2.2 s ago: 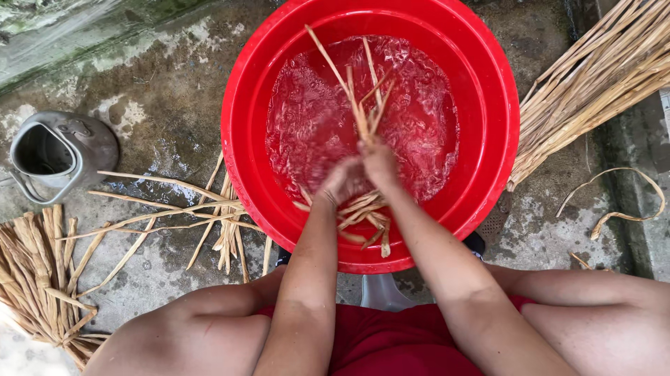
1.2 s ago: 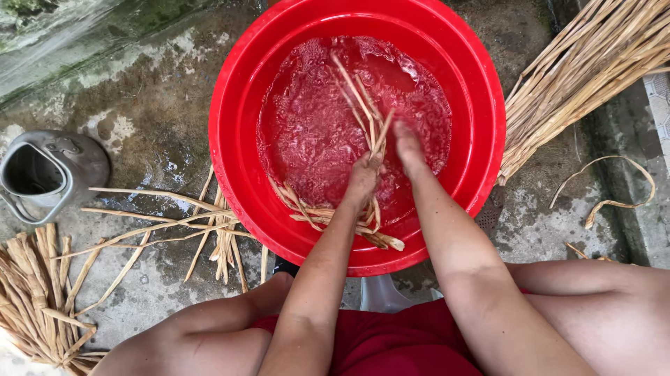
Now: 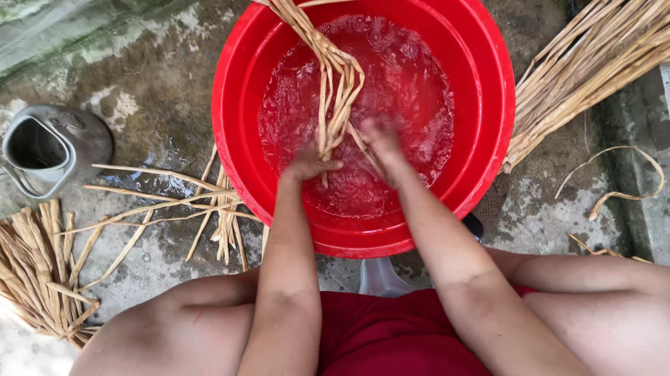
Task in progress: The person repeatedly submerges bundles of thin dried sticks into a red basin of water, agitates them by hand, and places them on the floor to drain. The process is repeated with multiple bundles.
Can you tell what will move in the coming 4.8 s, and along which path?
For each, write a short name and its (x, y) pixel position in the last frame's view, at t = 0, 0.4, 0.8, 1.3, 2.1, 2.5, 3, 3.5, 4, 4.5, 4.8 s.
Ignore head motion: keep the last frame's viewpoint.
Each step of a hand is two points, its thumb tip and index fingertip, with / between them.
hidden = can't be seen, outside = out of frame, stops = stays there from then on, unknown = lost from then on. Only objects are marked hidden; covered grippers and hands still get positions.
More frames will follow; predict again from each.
bundle of thin dried tan stalks: (337, 73) (348, 69) (335, 73) (330, 72) (338, 96) (342, 100) (343, 102) (346, 97) (348, 99) (351, 65) (366, 67)
left hand: (342, 166)/(316, 131) (351, 158)/(348, 149) (346, 145)/(345, 147) (357, 129)/(373, 132) (358, 145)/(337, 150) (363, 155)/(356, 154) (367, 158)/(343, 150) (367, 160)/(364, 167) (368, 172)/(360, 172) (349, 144)/(349, 150) (353, 142)/(347, 149)
right hand: (369, 118)/(376, 122) (378, 128)/(381, 136) (384, 122)/(393, 123) (364, 120)/(358, 124) (367, 148)/(381, 138) (378, 178)/(387, 163) (374, 169)/(379, 165) (360, 190)/(362, 171) (370, 190)/(378, 188) (383, 135)/(383, 142) (359, 162)/(363, 165)

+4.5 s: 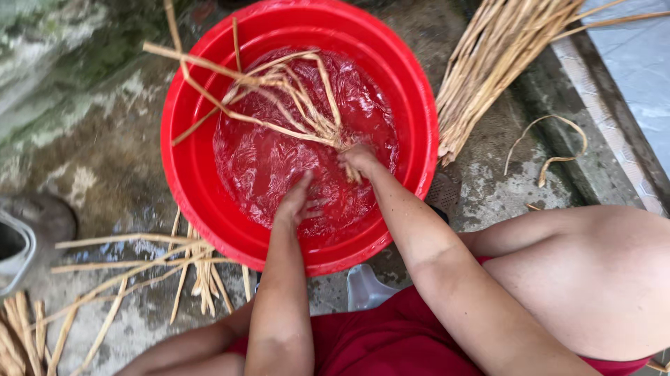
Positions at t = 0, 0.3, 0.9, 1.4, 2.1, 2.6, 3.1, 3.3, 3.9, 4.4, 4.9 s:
bundle of thin dried tan stalks: (293, 99) (307, 98) (278, 162) (408, 17) (326, 129) (321, 133) (482, 46) (562, 3) (492, 50) hidden hidden
left hand: (306, 170)/(310, 176) (311, 167)/(309, 175) (229, 133)/(235, 126) (207, 165)/(230, 163) (327, 173)/(322, 173) (247, 131)/(248, 125) (252, 145)/(260, 141) (260, 149)/(266, 144) (246, 139)/(254, 136) (54, 192)/(33, 180) (195, 275)/(177, 237)
right hand: (339, 155)/(340, 161) (323, 185)/(328, 187) (310, 199)/(319, 197) (423, 73)/(411, 54) (314, 212)/(318, 214) (376, 157)/(359, 148) outside (518, 43)/(512, 50) (438, 127)/(465, 117) (459, 61)/(479, 38) (342, 182)/(339, 161)

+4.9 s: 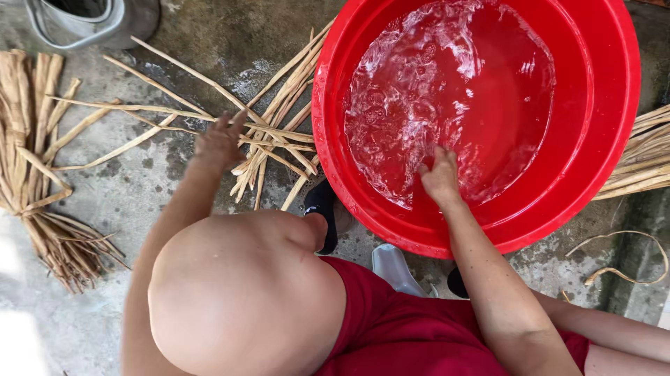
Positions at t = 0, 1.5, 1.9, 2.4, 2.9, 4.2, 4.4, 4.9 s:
bundle of thin dried tan stalks: (225, 125) (259, 94) (295, 170) (245, 51) (551, 58) (414, 53) (439, 51) (454, 90)
left hand: (239, 156)/(242, 109) (270, 122)/(261, 123) (277, 147)/(278, 154) (214, 92)/(197, 78) (470, 50)/(499, 45) (378, 106)/(356, 98) (390, 87)/(352, 58) (492, 108)/(495, 92)
right hand: (420, 164)/(431, 143) (419, 166)/(425, 157) (409, 157)/(414, 147) (411, 138)/(408, 130) (520, 122)/(510, 115) (504, 142)/(498, 139) (573, 163)/(572, 155) outside

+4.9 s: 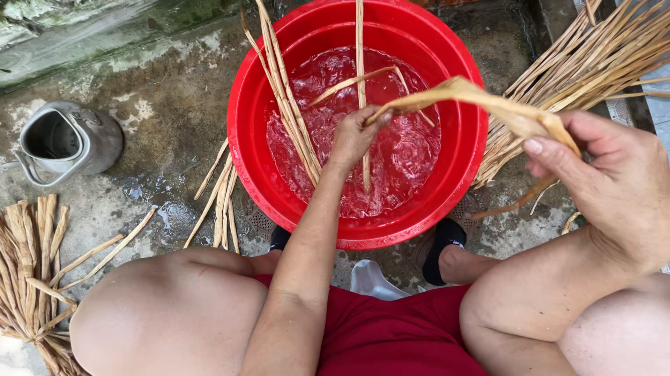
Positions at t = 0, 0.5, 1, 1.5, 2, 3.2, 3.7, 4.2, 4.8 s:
bundle of thin dried tan stalks: (298, 115) (297, 100) (314, 110) (318, 116) (311, 118) (321, 127) (347, 132) (384, 150) (360, 125)
left hand: (388, 119)/(386, 106) (324, 124)/(323, 118) (330, 116)/(328, 83) (346, 154)/(340, 156) (297, 127)/(293, 134) (358, 159)/(368, 166) (366, 208)/(365, 207) (356, 192)/(344, 182) (366, 171)/(349, 175)
right hand: (530, 140)/(528, 124) (418, 74)/(411, 67) (384, 141)/(386, 110) (383, 136)/(380, 142) (373, 136)/(375, 139) (359, 149)/(355, 159) (351, 172)/(357, 158) (415, 97)/(406, 95) (364, 100)/(356, 100)

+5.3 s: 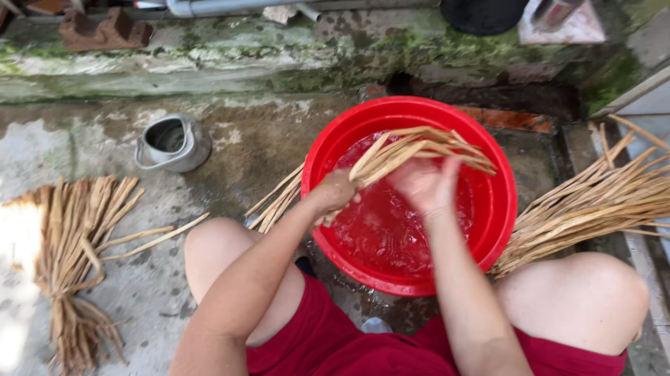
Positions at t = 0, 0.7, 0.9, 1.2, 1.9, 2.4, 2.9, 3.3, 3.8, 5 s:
bundle of thin dried tan stalks: (403, 148) (410, 180) (385, 126) (404, 180) (383, 156) (411, 212) (391, 172) (416, 218) (391, 159) (369, 179)
left hand: (368, 184)/(370, 183) (352, 196)/(353, 191) (344, 172)/(340, 174) (384, 234)/(366, 237) (354, 194)/(351, 195) (371, 230)/(371, 226) (372, 214)/(364, 216) (379, 238)/(378, 233) (385, 204)/(379, 201) (366, 213)/(377, 222)
right hand: (451, 160)/(415, 157) (513, 164)/(495, 162) (469, 153)/(433, 159) (390, 181)/(387, 180) (407, 167)/(387, 177) (456, 188)/(453, 182) (371, 182)/(362, 183) (453, 182)/(447, 183) (411, 194)/(404, 198) (365, 219)/(358, 222)

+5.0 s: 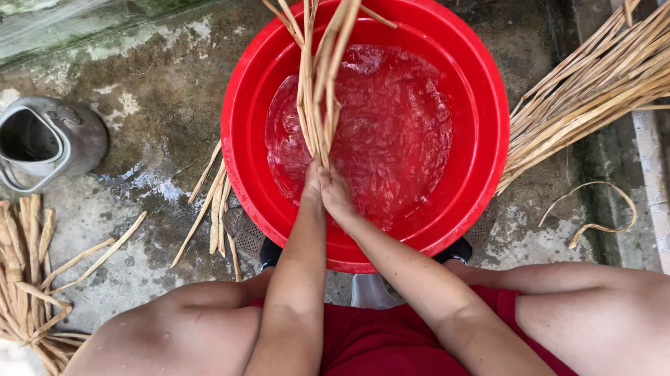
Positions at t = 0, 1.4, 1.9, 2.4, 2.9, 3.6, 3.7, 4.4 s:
bundle of thin dried tan stalks: (317, 104) (343, 118) (337, 123) (380, 146) (339, 146) (336, 145) (360, 162) (381, 152)
left hand: (326, 147)/(342, 151) (335, 135)/(355, 133) (342, 137)/(355, 136) (384, 184)/(371, 175) (324, 130)/(346, 127) (338, 137)/(356, 140) (359, 141)/(371, 150) (389, 163)/(390, 169)
right hand: (325, 161)/(318, 165) (347, 140)/(351, 133) (342, 138)/(348, 125) (380, 129)/(386, 124) (336, 144)/(332, 132) (340, 142)/(345, 136) (357, 140)/(364, 136) (371, 121)/(371, 125)

